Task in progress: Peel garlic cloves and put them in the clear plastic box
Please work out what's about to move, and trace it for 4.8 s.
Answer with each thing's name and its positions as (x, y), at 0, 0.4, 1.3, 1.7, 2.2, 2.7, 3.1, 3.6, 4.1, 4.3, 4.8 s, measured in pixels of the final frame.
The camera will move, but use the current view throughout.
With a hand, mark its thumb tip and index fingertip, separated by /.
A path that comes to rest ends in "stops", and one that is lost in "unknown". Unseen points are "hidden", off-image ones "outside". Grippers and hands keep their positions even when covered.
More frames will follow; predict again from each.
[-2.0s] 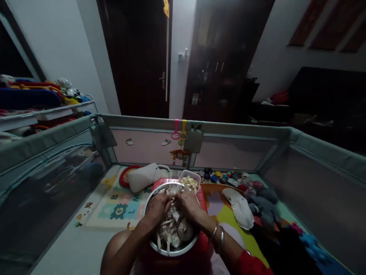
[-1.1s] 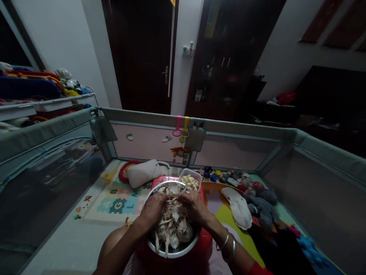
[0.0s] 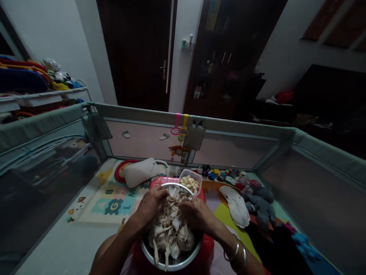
white garlic bulb: hidden hidden (164, 198) (169, 201) (172, 203) (172, 204) (173, 202) (176, 202) stops
left hand: (164, 199)/(170, 197) (157, 195)/(162, 198) (156, 195)/(158, 195) (163, 198)/(167, 196) (167, 201)/(173, 192) (167, 202)/(172, 190) (167, 202)/(172, 197) (169, 203)/(174, 197) (163, 206)/(171, 206) (165, 206)/(173, 204) (170, 201)/(175, 203)
right hand: (184, 211)/(180, 212) (181, 197)/(181, 198) (186, 202)/(181, 202) (168, 208)/(167, 195) (172, 209)/(167, 199) (171, 209)/(166, 200) (174, 206)/(170, 197) (175, 200)/(171, 196) (182, 195)/(178, 190) (181, 202)/(177, 194) (174, 211)/(174, 195)

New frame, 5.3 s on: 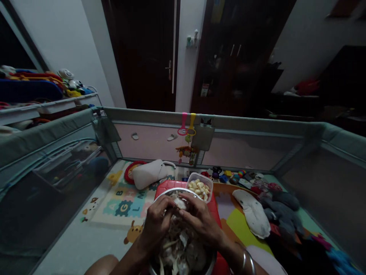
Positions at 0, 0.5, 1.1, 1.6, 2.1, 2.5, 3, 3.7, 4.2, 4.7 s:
white garlic bulb: (179, 204) (179, 211) (179, 212) (174, 209) (174, 208) (176, 210) (177, 213) (183, 214) stops
left hand: (172, 205)/(176, 210) (172, 208)/(178, 213) (175, 211)/(180, 214) (178, 218)/(178, 199) (175, 214)/(176, 198) (177, 219)/(180, 202) (181, 217)/(183, 201) (182, 208)/(190, 205) (180, 207)/(188, 204) (179, 208)/(187, 197)
right hand: (181, 213)/(178, 198) (187, 215)/(175, 209) (185, 209)/(183, 214) (186, 206)/(184, 211) (188, 211)/(187, 218) (184, 214)/(180, 209) (182, 217)/(178, 213) (185, 213)/(181, 213) (183, 209)/(179, 212) (189, 202)/(187, 210)

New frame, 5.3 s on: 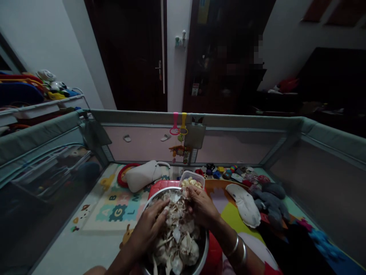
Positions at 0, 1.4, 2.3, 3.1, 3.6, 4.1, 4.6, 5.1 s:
single garlic clove: (188, 192) (181, 202) (176, 208) (177, 207) (177, 207) (177, 207) (177, 204) (182, 197)
left hand: (166, 211)/(172, 201) (164, 206)/(167, 209) (169, 211)/(174, 209) (171, 211)/(174, 209) (177, 215)/(175, 215) (175, 212)/(173, 213) (174, 208)/(170, 204) (173, 210)/(171, 201)
right hand: (188, 185)/(185, 195) (183, 205)/(180, 201) (177, 214)/(176, 207) (178, 210)/(179, 206) (177, 210)/(180, 210) (178, 207)/(181, 208) (180, 201)/(180, 201) (184, 197)/(183, 196)

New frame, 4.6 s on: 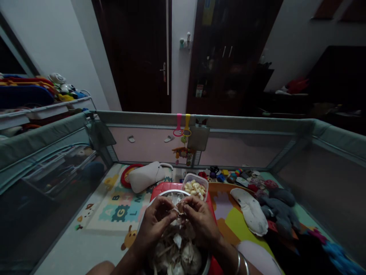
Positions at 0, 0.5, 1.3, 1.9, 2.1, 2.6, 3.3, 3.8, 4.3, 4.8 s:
single garlic clove: (179, 209) (185, 200) (176, 211) (176, 215) (177, 214) (177, 213) (171, 207) (172, 207) (174, 211) (175, 214)
left hand: (176, 212)/(172, 208) (174, 214)/(173, 205) (175, 213)/(176, 212) (174, 216)/(176, 216) (174, 215)/(175, 215) (176, 214)/(174, 216) (168, 205)/(167, 204) (171, 210)/(172, 200) (174, 214)/(174, 210) (176, 223)/(173, 216)
right hand: (182, 205)/(183, 205) (186, 201)/(186, 200) (177, 216)/(174, 217) (179, 216)/(177, 222) (179, 216)/(177, 221) (180, 215)/(177, 222) (177, 217)/(173, 215) (178, 215)/(176, 216) (178, 212)/(176, 214) (178, 213)/(176, 217)

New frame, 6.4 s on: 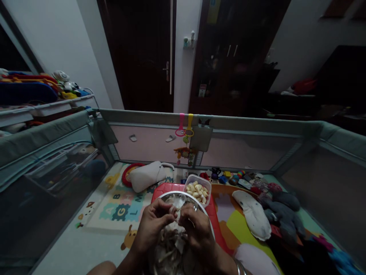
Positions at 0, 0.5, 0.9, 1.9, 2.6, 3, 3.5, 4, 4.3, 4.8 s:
single garlic clove: (176, 213) (175, 213) (177, 214) (175, 212) (178, 213) (172, 208) (167, 205) (174, 212) (175, 211) (178, 215)
left hand: (178, 217)/(171, 211) (176, 213)/(174, 211) (178, 217)/(174, 213) (176, 209)/(177, 209) (180, 215)/(179, 216) (172, 205)/(170, 203) (169, 203)/(168, 200) (176, 213)/(173, 206) (175, 213)/(173, 209) (177, 219)/(177, 220)
right hand: (182, 217)/(180, 226) (180, 215)/(177, 213) (182, 213)/(180, 221) (180, 211)/(178, 216) (183, 215)/(181, 219) (180, 219)/(176, 228) (176, 220)/(172, 220) (178, 213)/(176, 219) (180, 212)/(176, 213) (184, 211)/(181, 217)

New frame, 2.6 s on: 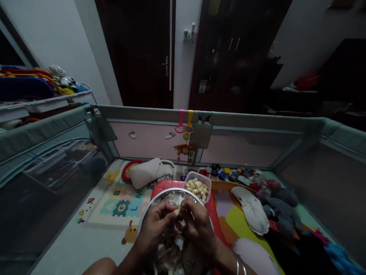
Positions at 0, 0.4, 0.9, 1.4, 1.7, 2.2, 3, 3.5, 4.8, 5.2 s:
single garlic clove: (178, 210) (172, 206) (167, 202) (173, 209) (174, 208) (177, 212) (176, 213) (177, 210) (170, 209) (173, 216)
left hand: (179, 212)/(179, 213) (171, 202)/(169, 200) (168, 200)/(168, 197) (175, 210)/(173, 204) (175, 210)/(172, 207) (177, 216)/(176, 217) (176, 213)/(175, 214) (174, 206)/(178, 206) (172, 215)/(174, 205) (173, 222)/(179, 212)
right hand: (182, 212)/(181, 217) (180, 217)/(175, 225) (176, 217)/(172, 217) (178, 210)/(176, 216) (180, 209)/(175, 211) (183, 208)/(180, 214) (181, 206)/(181, 214) (183, 205)/(181, 212) (181, 212)/(173, 208) (179, 214)/(175, 216)

